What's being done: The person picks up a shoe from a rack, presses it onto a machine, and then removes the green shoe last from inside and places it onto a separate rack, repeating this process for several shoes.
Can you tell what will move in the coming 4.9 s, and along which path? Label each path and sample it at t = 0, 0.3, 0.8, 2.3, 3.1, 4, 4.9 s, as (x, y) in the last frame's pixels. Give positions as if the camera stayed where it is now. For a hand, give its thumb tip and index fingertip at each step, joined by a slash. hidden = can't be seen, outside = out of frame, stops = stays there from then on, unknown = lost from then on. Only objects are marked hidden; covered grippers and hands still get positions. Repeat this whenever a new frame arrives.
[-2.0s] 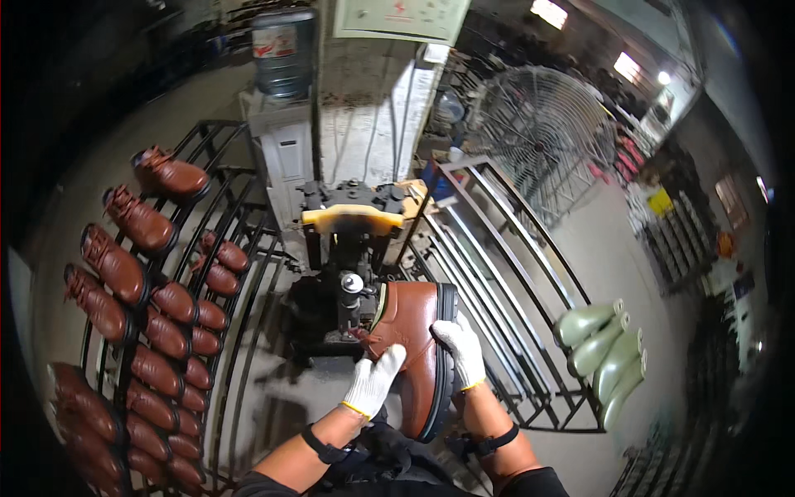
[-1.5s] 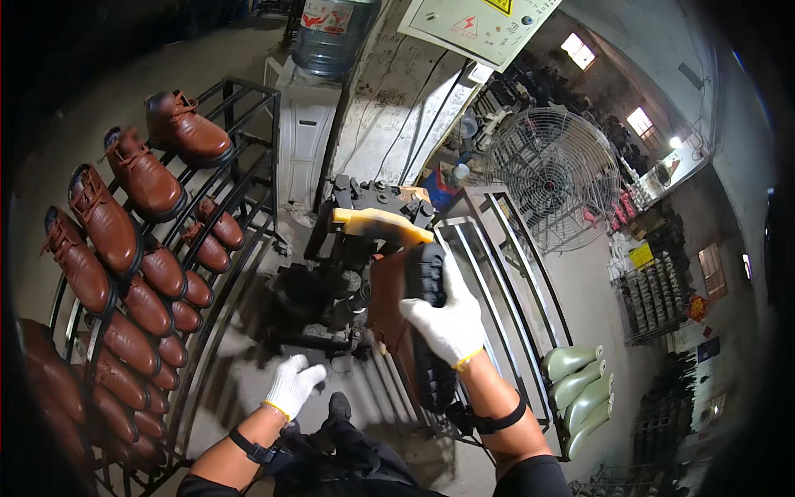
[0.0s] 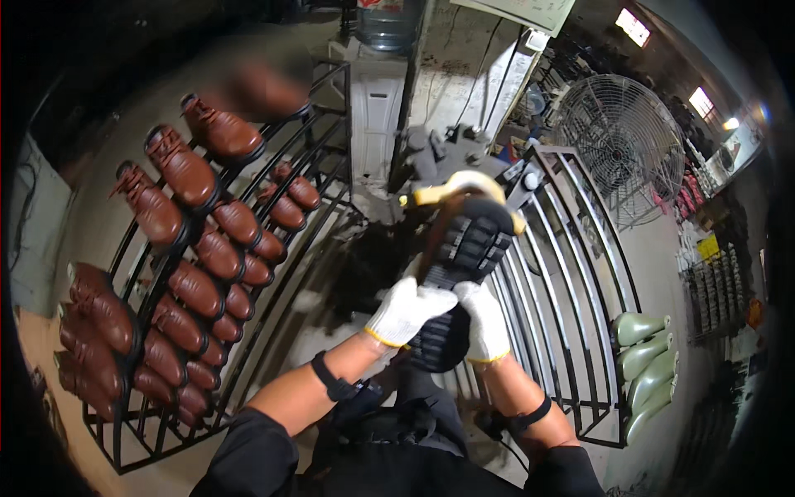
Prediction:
brown leather shoe: (457, 273) (442, 316) (187, 323) (118, 258) stops
brown leather shoe: (102, 308) (102, 308) (102, 308) (102, 308) (109, 322) (478, 262) (461, 250)
green shoe last: hidden (400, 264) (400, 264) (622, 292) (630, 290) stops
left hand: (445, 300)/(438, 263) (417, 372)/(405, 313) (169, 313)/(173, 304) (357, 298)/(347, 277) (98, 313)/(115, 292) (383, 319)/(379, 306) (439, 263)/(432, 235)
right hand: (461, 292)/(455, 279) (437, 353)/(441, 334) (344, 366)/(351, 354) (619, 273)/(625, 283) (335, 329)/(341, 281) (471, 234)/(508, 191) (458, 254)/(458, 235)

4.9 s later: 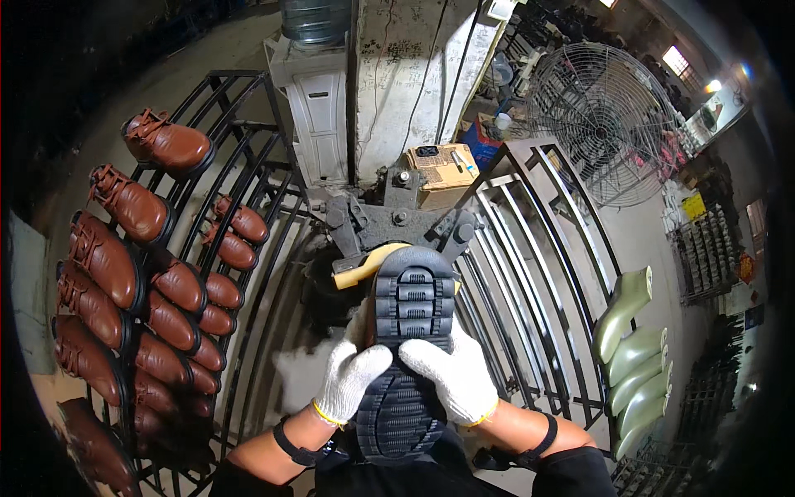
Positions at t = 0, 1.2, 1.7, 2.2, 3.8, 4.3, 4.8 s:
brown leather shoe: (407, 348) (238, 450) (86, 404) stops
brown leather shoe: (93, 441) (93, 441) (93, 441) hidden (327, 423) (404, 379) (433, 341)
green shoe last: hidden (388, 397) (424, 337) (478, 319) (613, 298) stops
left hand: (387, 352)/(380, 302) (212, 438)/(217, 417) (79, 396)/(79, 405) (458, 386)/(441, 342) (315, 415)/(306, 396) (341, 392)/(339, 379) (389, 328)/(387, 294)
right hand: (406, 349)/(407, 314) (281, 466)/(281, 424) (391, 308)/(437, 223) (494, 323)/(507, 296) (358, 383)/(387, 332) (439, 314)/(480, 262) (420, 340)/(415, 316)

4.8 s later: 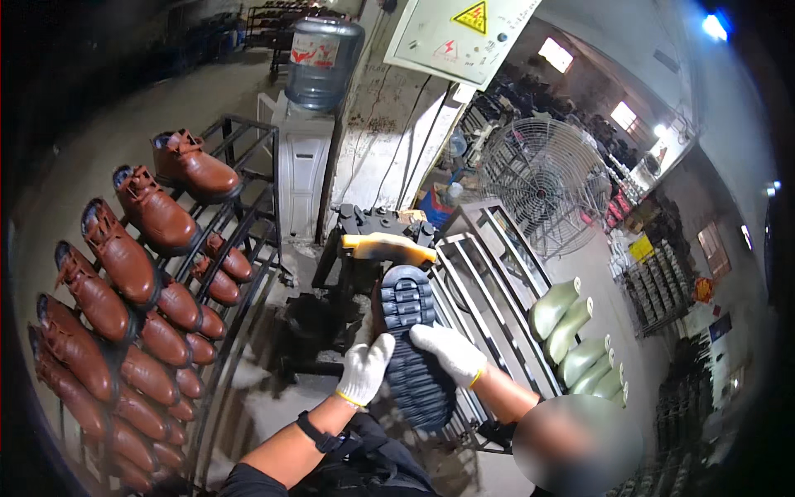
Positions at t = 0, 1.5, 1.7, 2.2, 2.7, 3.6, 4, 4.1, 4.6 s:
brown leather shoe: (412, 345) (391, 355) (391, 367) (337, 463) (280, 466) (249, 464) (223, 484) (196, 491) hidden
left hand: (378, 335)/(373, 312) (384, 384)/(363, 340) (415, 330)/(409, 284) (321, 459)/(316, 422) (266, 474)/(264, 463) (248, 479)/(251, 465) outside/(192, 493) outside unknown
right hand: (408, 333)/(400, 322) (398, 376)/(392, 367) (397, 373)/(401, 356) outside/(356, 445) outside/(288, 429) (298, 482)/(258, 453) (240, 486)/(204, 425) (227, 470)/(203, 417) (302, 442)/(295, 422)

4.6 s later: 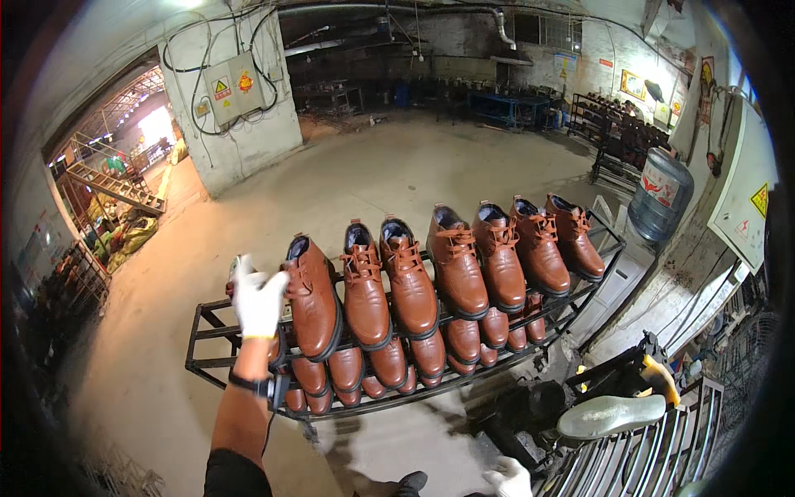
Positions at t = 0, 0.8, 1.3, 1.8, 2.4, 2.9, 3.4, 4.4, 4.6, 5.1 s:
brown leather shoe: (238, 286) (283, 362) (527, 399) (558, 459) (633, 455) (626, 455) (614, 454) outside outside (366, 420)
green shoe last: (610, 416) (629, 454) (645, 482) hidden hidden hidden hidden hidden hidden hidden
left hand: (278, 277)/(241, 261) (411, 371)/(426, 369) (585, 425)/(593, 425) (572, 450)/(579, 449) (557, 468)/(556, 463) (630, 439)/(632, 420) (614, 448)/(614, 424) outside/(538, 495) outside/(507, 469) (365, 437)/(352, 414)
right hand: (487, 473)/(496, 457) (630, 412)/(647, 398) (645, 489)/(646, 477) (669, 469)/(672, 466) (645, 445)/(679, 422) (645, 440)/(651, 424) (630, 450)/(635, 433) outside outside/(521, 494) (471, 472)/(487, 436)

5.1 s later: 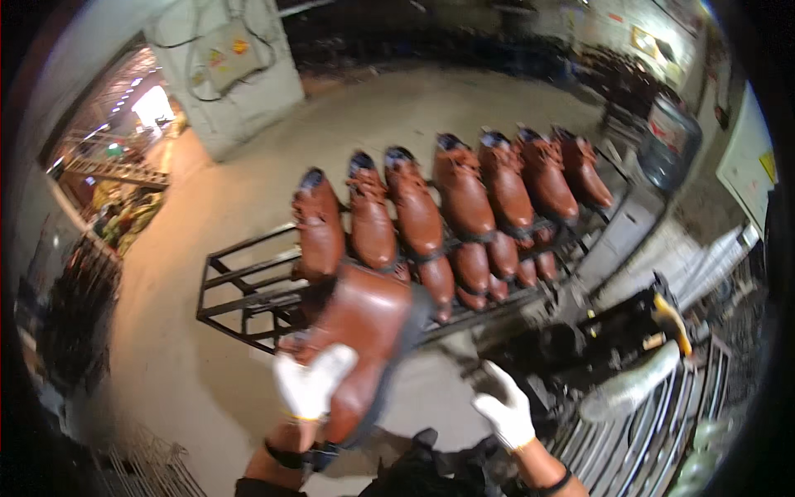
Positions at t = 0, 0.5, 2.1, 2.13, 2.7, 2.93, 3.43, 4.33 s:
brown leather shoe: (360, 348) (258, 254) stops
brown leather shoe: (502, 255) (502, 255) (514, 260) (513, 263) (631, 404) (637, 392) (650, 379) (636, 392)
green shoe last: (631, 385) (620, 409) (717, 387) stops
left hand: (359, 365)/(344, 341) (281, 268)/(268, 272) (483, 245)/(487, 253) (477, 239)/(482, 247) (568, 410)/(567, 403) (565, 400)/(566, 398) (629, 371)/(636, 349) (614, 407)/(621, 368)
right hand: (473, 404)/(488, 365) (637, 368)/(640, 365) (576, 399)/(590, 385) (566, 396)/(583, 381) (649, 395)/(668, 391) (653, 383)/(679, 380) (639, 380)/(644, 367) (621, 407)/(627, 389)

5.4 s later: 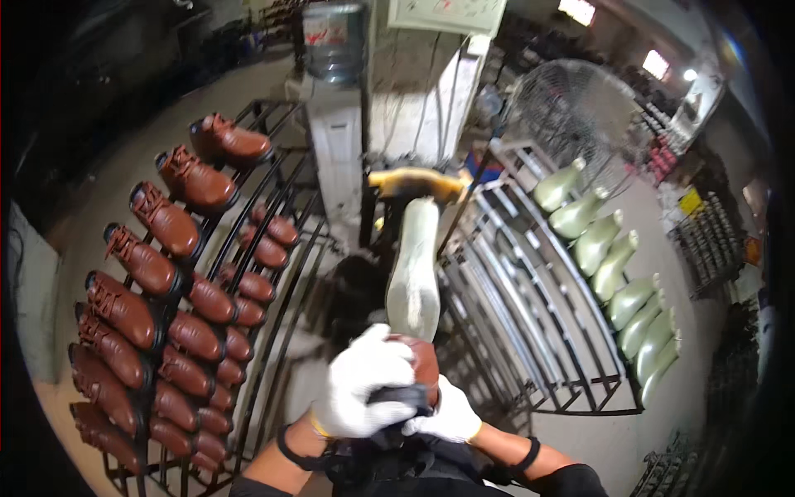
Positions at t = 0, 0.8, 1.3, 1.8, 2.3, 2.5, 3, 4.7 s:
brown leather shoe: (407, 379) (296, 373) (224, 258) (240, 245) stops
brown leather shoe: (211, 298) (211, 298) (211, 298) (215, 297) (273, 339) (329, 357) (469, 340) (335, 400)
green shoe last: (414, 271) (414, 271) (414, 271) (385, 279) (422, 224) (481, 305) (569, 390) hidden
left hand: (403, 359)/(402, 334) (293, 395)/(264, 367) (221, 247)/(204, 254) (207, 289)/(193, 310) (279, 309)/(305, 299) (326, 347)/(343, 330) (409, 370)/(418, 347) (335, 419)/(326, 404)
right hand: (407, 409)/(417, 362) (325, 371)/(316, 365) (397, 375)/(394, 373) (393, 281)/(397, 259) (427, 247)/(433, 212) (486, 293)/(480, 281) (567, 389)/(565, 381) (393, 320)/(397, 317)

